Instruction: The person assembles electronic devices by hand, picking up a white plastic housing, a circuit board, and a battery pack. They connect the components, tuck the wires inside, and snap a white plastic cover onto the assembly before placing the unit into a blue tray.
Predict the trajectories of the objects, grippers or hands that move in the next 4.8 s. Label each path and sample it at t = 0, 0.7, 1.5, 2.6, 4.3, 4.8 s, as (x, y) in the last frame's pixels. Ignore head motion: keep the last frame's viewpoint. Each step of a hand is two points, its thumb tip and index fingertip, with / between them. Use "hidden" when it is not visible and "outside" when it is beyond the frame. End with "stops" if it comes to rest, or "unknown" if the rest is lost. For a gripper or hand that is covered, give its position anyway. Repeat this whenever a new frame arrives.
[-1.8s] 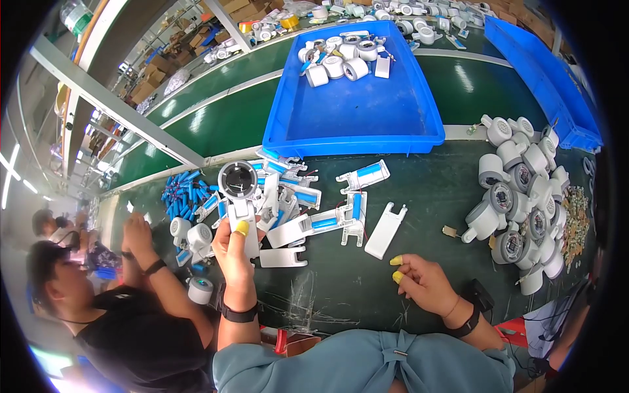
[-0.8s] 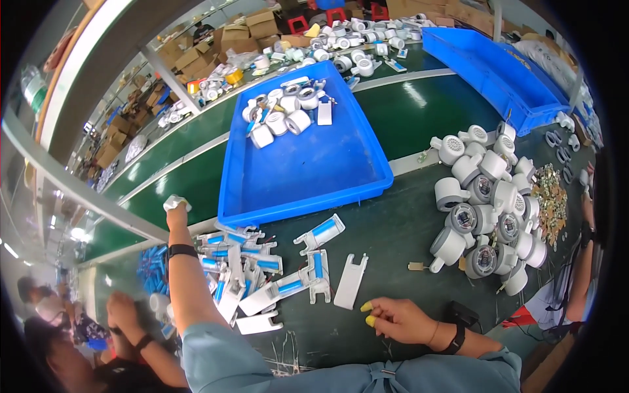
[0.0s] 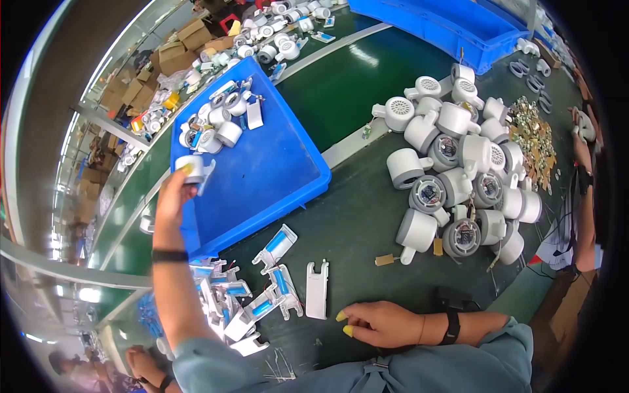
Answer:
white fan with black display and open battery handle: (194, 171) (381, 298) (377, 285) (374, 290) (359, 299) (356, 297)
left hand: (186, 168)/(194, 170) (318, 328)/(323, 295) (345, 328)/(335, 298) (363, 345)/(354, 313) (343, 340)/(348, 323) (342, 340)/(347, 323)
right hand: (350, 333)/(345, 319) (385, 323)/(370, 272) (412, 272)/(375, 271) (408, 268)/(364, 277) (389, 287)/(353, 282) unknown

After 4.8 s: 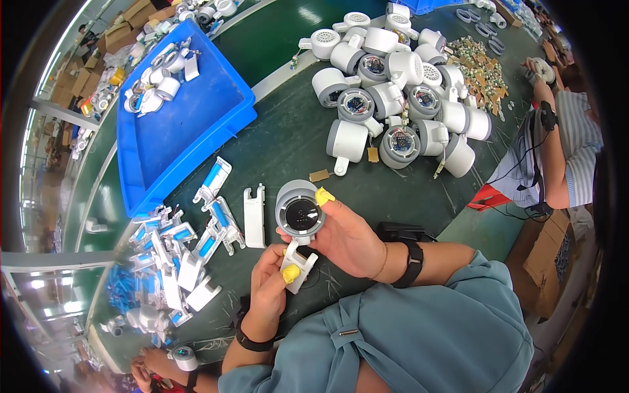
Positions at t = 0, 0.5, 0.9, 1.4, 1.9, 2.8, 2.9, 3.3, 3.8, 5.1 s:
white fan with black display and open battery handle: (300, 222) (300, 223) (300, 223) (105, 218) (92, 226) stops
white fan head wired to a battery handle: hidden hidden hidden hidden (134, 102) (166, 227) (216, 249) (240, 252) (264, 288) (274, 297)
left hand: (291, 270)/(295, 251) (290, 271)/(294, 251) (288, 273)/(295, 254) (85, 228)/(93, 220) (138, 118)/(124, 111) (128, 245)/(139, 185) (182, 263)/(192, 210) (214, 254)/(237, 229) (249, 279)/(244, 250) (275, 264)/(270, 247)

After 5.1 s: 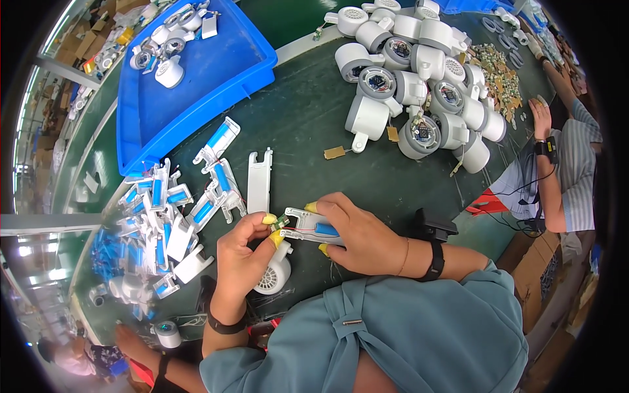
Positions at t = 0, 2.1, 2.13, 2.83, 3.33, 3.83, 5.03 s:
white fan head wired to a battery handle: (272, 272) (331, 200) (329, 201) (90, 280) hidden hidden hidden
white fan head wired to a battery handle: hidden hidden hidden hidden (145, 54) (148, 60) (321, 272)
left hand: (275, 237)/(272, 218) (282, 253)/(289, 237) (278, 258)/(284, 243) (81, 267)/(78, 262) (113, 122)/(103, 130) (134, 49)/(147, 54) (305, 242)/(297, 219)
right hand: (331, 246)/(318, 209) (350, 168)/(306, 199) (348, 169)/(303, 202) (330, 208)/(316, 210) (320, 222)/(308, 215) (312, 235)/(302, 229) (322, 178)/(300, 163)

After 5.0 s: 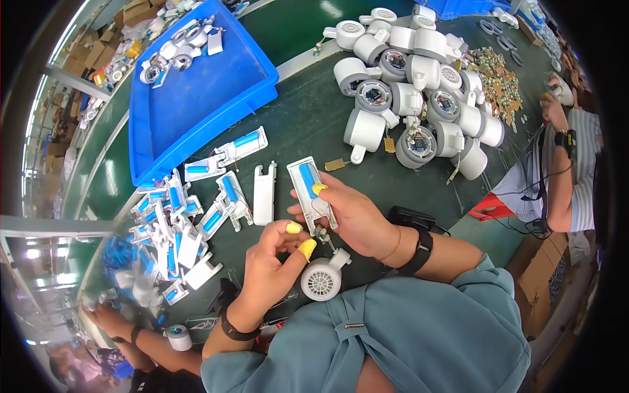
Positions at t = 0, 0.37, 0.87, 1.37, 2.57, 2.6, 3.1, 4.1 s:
white fan head wired to a battery handle: (322, 278) (319, 275) (320, 277) (319, 276) (321, 271) (322, 268) (331, 193) (123, 293)
left hand: (308, 249)/(300, 227) (298, 236)/(296, 218) (297, 246)/(311, 227) (293, 247)/(302, 229) (292, 244)/(300, 226) (292, 244)/(300, 225) (282, 225)/(285, 208) (100, 271)/(100, 272)
right hand: (322, 189)/(302, 175) (312, 216)/(299, 203) (325, 243)/(313, 203) (336, 301)/(318, 246) (332, 287)/(310, 246) (330, 286)/(311, 241) (360, 167)/(316, 178) (310, 232)/(297, 232)

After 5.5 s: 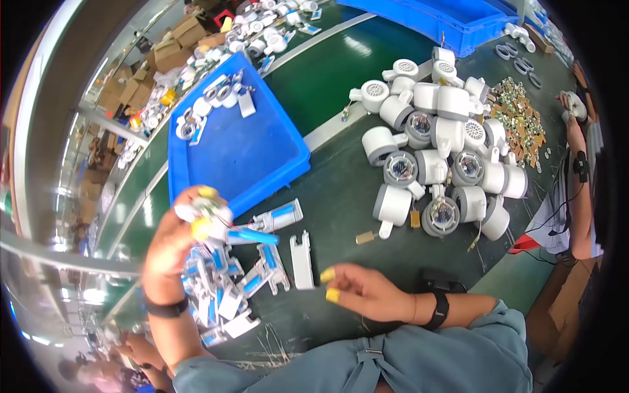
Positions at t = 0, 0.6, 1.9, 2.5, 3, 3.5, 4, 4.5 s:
white fan head wired to a bare blue battery: (210, 218) (342, 310) (364, 293) (346, 306) (350, 297) (334, 286) (195, 167) (203, 188)
left hand: (206, 224)/(214, 193) (327, 325)/(333, 302) (322, 325)/(327, 307) (316, 320)/(316, 302) (322, 328)/(319, 303) (337, 313)/(311, 266) (204, 181)/(183, 158) (201, 160)/(187, 157)
right hand: (333, 301)/(325, 279) (343, 331)/(341, 287) (366, 313)/(358, 263) (356, 334)/(343, 287) (351, 300)/(335, 283) (347, 306)/(332, 270) (347, 309)/(332, 287) (343, 322)/(336, 307)

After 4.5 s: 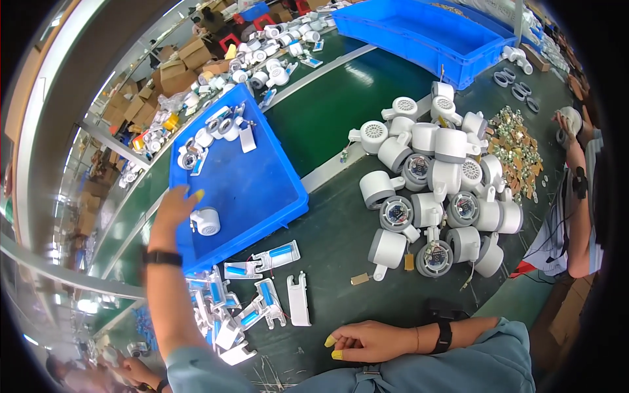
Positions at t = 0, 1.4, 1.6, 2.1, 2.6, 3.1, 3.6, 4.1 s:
white fan head wired to a battery handle: hidden (239, 163) (252, 189) (356, 329) (359, 328) (358, 331) (357, 327) (314, 358)
left hand: (203, 195)/(189, 189) (220, 149)/(227, 151) (223, 226)/(233, 207) (306, 346)/(303, 331) (313, 347)/(311, 334) (310, 349)/(310, 337) (310, 349)/(307, 332) (266, 371)/(264, 357)
right hand: (338, 358)/(332, 344) (337, 351)/(329, 340) (353, 302)/(338, 293) (358, 341)/(348, 299) (354, 351)/(353, 300) (354, 352)/(349, 304) (353, 344)/(350, 303) (341, 325)/(323, 347)

